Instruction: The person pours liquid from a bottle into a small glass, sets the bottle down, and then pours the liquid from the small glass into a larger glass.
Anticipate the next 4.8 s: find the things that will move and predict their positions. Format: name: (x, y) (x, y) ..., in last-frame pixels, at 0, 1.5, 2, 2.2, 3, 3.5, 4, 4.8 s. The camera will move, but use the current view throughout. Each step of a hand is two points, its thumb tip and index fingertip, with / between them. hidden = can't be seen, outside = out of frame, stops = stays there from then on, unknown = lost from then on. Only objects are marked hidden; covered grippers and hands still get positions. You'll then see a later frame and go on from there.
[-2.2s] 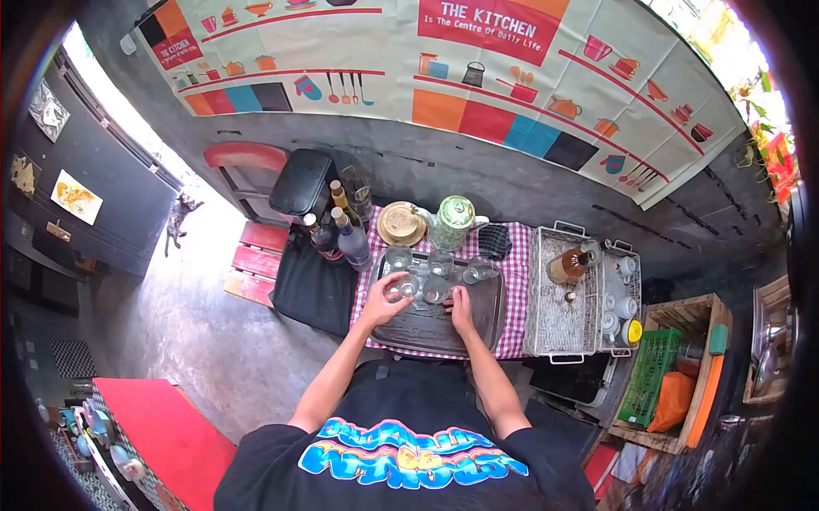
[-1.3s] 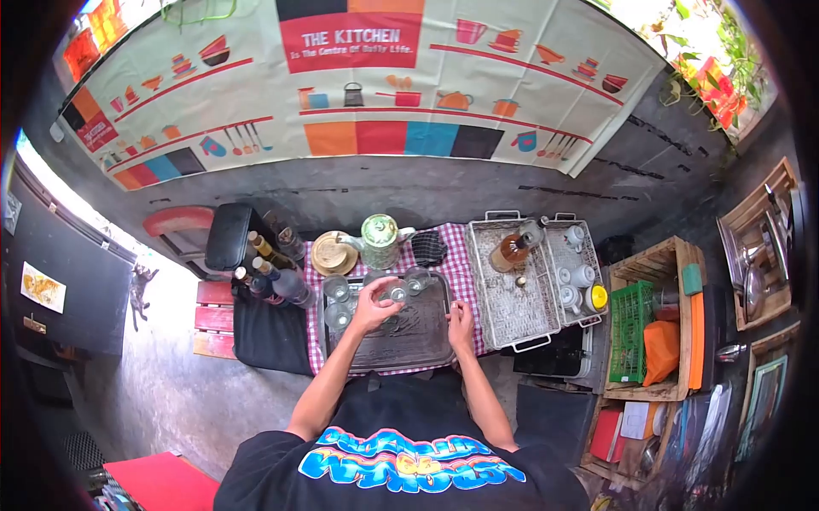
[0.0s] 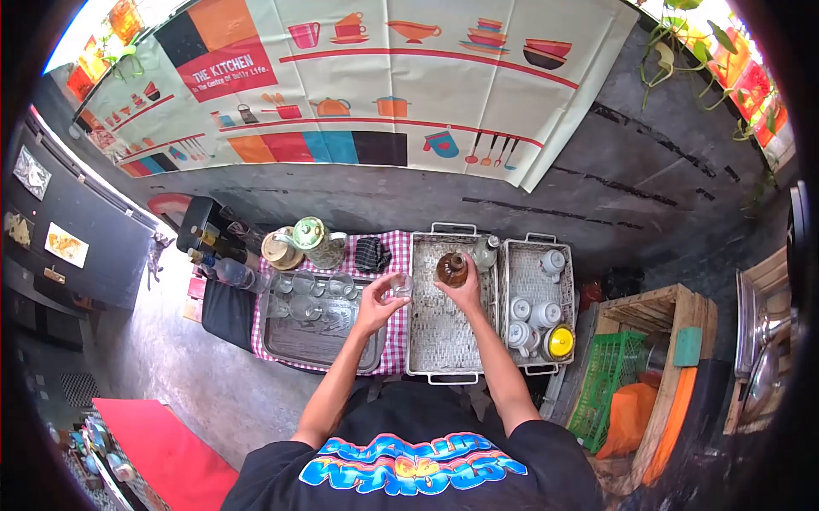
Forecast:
small clear shot glass: (401, 285) (394, 285) (384, 287) stops
amber glass bottle with dark neck: (452, 270) (441, 290) (428, 293) (426, 291) (425, 286) (430, 281) (433, 279) (439, 273)
left hand: (407, 300)/(400, 274) (398, 300)/(394, 273) (387, 303)/(384, 275) (384, 301)/(382, 272) (380, 305)/(378, 276) (381, 304)/(380, 275) stops
right hand: (438, 283)/(463, 253) (426, 303)/(446, 275) (419, 308)/(427, 278) (417, 307)/(424, 276) (415, 301)/(414, 274) (422, 294)/(416, 270) (430, 294)/(417, 267) (438, 289)/(417, 263)

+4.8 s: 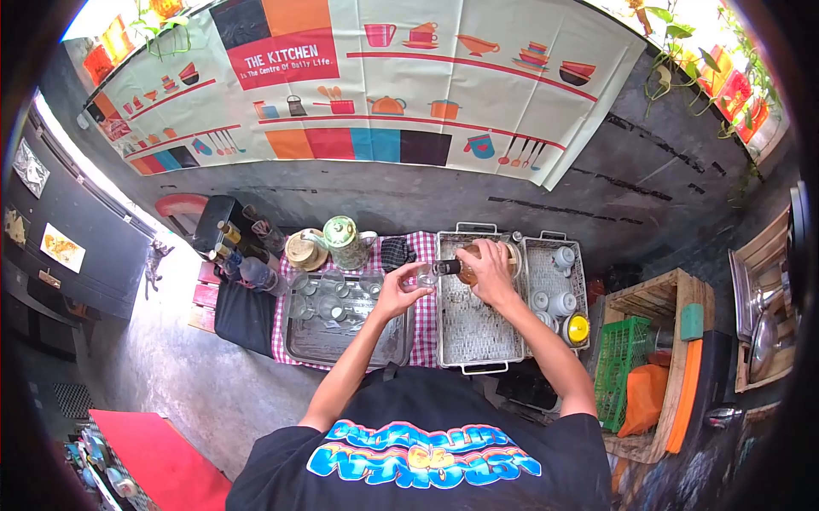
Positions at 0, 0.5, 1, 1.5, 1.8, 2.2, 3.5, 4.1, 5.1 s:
small clear shot glass: (425, 276) (426, 278) (428, 276) (431, 276) (432, 275) (433, 275) (447, 262) (455, 265) (410, 297)
left hand: (429, 291)/(426, 264) (431, 291)/(428, 266) (431, 289)/(430, 265) (434, 289)/(432, 265) (435, 289)/(434, 264) (438, 289)/(436, 263) (455, 274)/(447, 252) (460, 279)/(453, 257) (417, 306)/(406, 285)
right hand: (478, 277)/(460, 252) (480, 277)/(461, 254) (483, 275)/(463, 252) (486, 273)/(465, 253) (487, 273)/(466, 252) (486, 275)/(468, 252) (467, 275)/(482, 251) (468, 278)/(488, 247) (430, 313)/(433, 300)

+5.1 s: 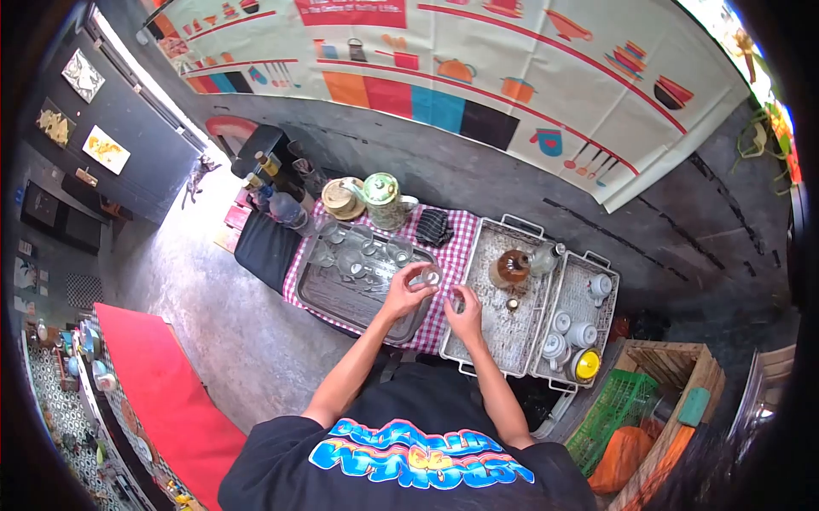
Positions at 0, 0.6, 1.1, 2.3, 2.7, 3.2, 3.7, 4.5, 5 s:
small clear shot glass: (431, 277) (344, 262) (322, 256) (338, 245) (339, 242) (338, 242) (343, 241) stops
clear glass mug: (353, 266) (355, 266) (357, 266) (372, 256) stops
left hand: (435, 289)/(431, 264) (347, 276)/(344, 251) (322, 268)/(324, 244) (339, 260)/(335, 235) (338, 258)/(336, 232) (339, 259)/(341, 232) (343, 256)/(348, 228) stops
right hand: (447, 300)/(454, 287) (372, 268)/(376, 262) (370, 264)/(372, 271) (402, 258)/(395, 274) (403, 254)/(396, 273) (405, 256)/(399, 271) stops

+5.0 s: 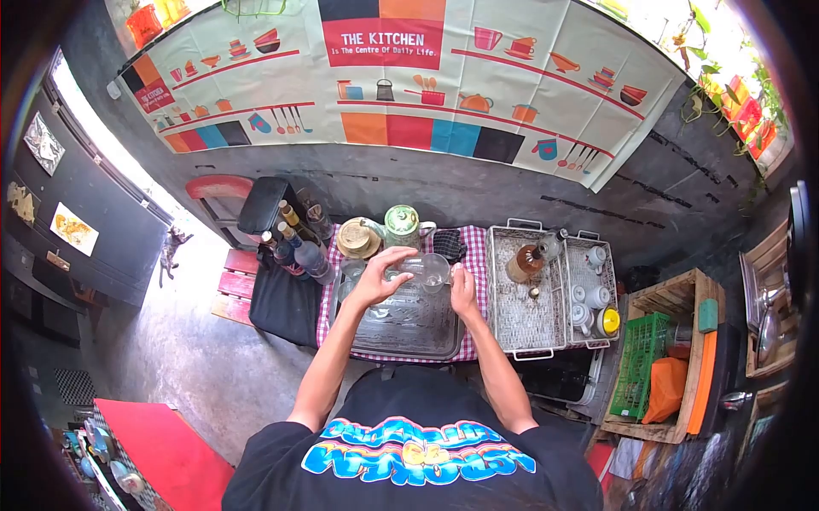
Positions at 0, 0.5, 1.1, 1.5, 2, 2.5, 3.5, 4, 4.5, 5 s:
small clear shot glass: (409, 266) (411, 267) (408, 272) (399, 276) (369, 287) (357, 296) (365, 292) (423, 279) (484, 264) (505, 263)
clear glass mug: (434, 271) (432, 272) (428, 275) (420, 280) (400, 285) (389, 299) stops
left hand: (412, 278)/(416, 252) (412, 280)/(418, 256) (410, 285)/(418, 261) (403, 290)/(406, 265) (375, 297)/(367, 272) (363, 306)/(356, 285) (371, 304)/(362, 284) (426, 294)/(421, 271) (491, 277)/(485, 254) (510, 274)/(502, 254)
right hand: (457, 265)/(452, 281) (457, 266)/(450, 281) (453, 269)/(446, 281) (443, 273)/(439, 286) (423, 281)/(414, 288) (408, 293)/(402, 296) (421, 300)/(419, 302) (487, 298)/(481, 299) (534, 276)/(540, 270) (519, 268)/(543, 246)

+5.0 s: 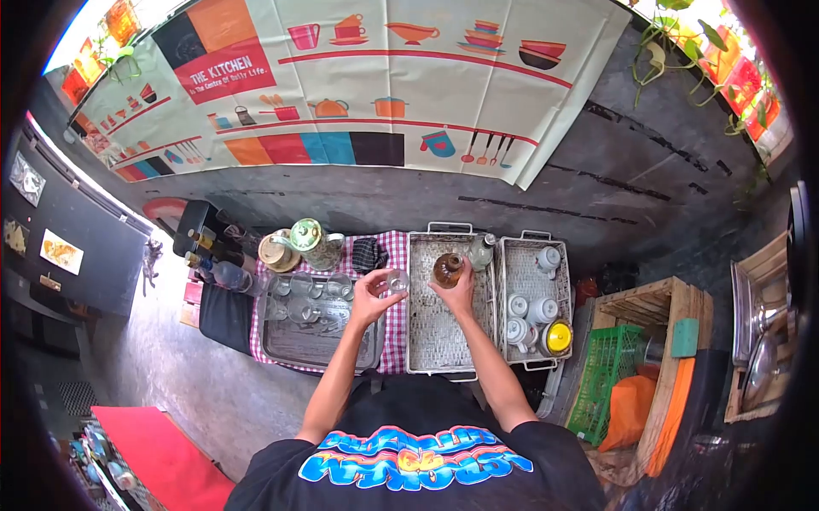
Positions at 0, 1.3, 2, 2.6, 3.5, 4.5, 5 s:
small clear shot glass: (398, 282) (399, 280) (393, 283) (394, 281) (380, 286) stops
amber glass bottle with dark neck: (448, 270) (449, 270) (446, 272) (439, 281) (427, 281) (437, 271) (440, 269)
left hand: (403, 296)/(395, 272) (405, 294)/(397, 269) (400, 295)/(391, 272) (400, 293)/(394, 268) (385, 302)/(383, 273) stops
right hand: (433, 282)/(464, 256) (430, 280)/(463, 255) (430, 280)/(459, 256) (426, 292)/(448, 264) (415, 291)/(425, 264) (441, 285)/(421, 255) (444, 284)/(421, 255)

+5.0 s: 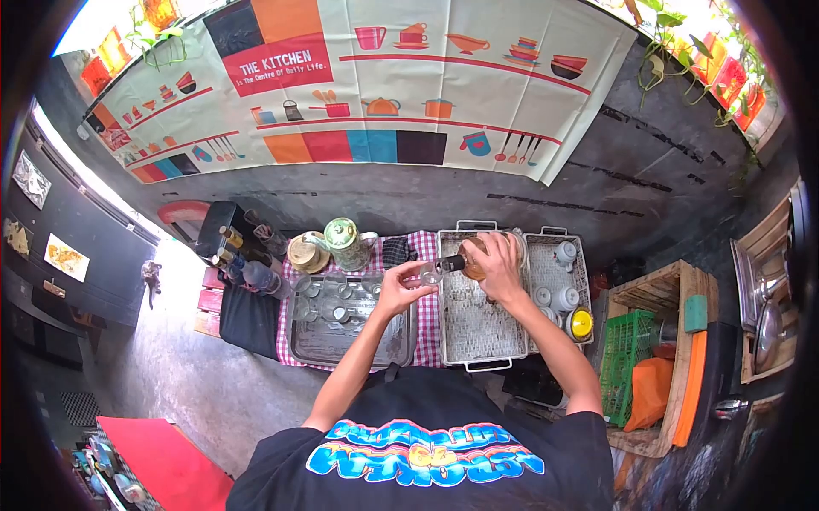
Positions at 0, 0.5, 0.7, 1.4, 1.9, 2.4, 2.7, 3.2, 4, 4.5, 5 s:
small clear shot glass: (429, 275) (429, 273) (429, 273) (432, 272) (433, 273) (439, 270) (444, 268) (450, 265) (455, 267) (416, 283) (330, 297)
left hand: (433, 288)/(429, 264) (434, 287)/(430, 263) (435, 287)/(431, 263) (437, 286)/(433, 263) (439, 286)/(436, 263) (444, 285)/(440, 260) (451, 282)/(445, 258) (458, 275)/(449, 255) (461, 279)/(453, 258) (423, 294)/(414, 272) (340, 308)/(330, 287)
right hand: (485, 270)/(467, 243) (487, 265)/(466, 243) (487, 265)/(466, 242) (489, 262)/(468, 241) (491, 263)/(471, 241) (484, 269)/(478, 243) (472, 278)/(482, 247) (467, 275)/(484, 247) (469, 277)/(491, 251) (471, 290)/(488, 277) (365, 306)/(366, 308)

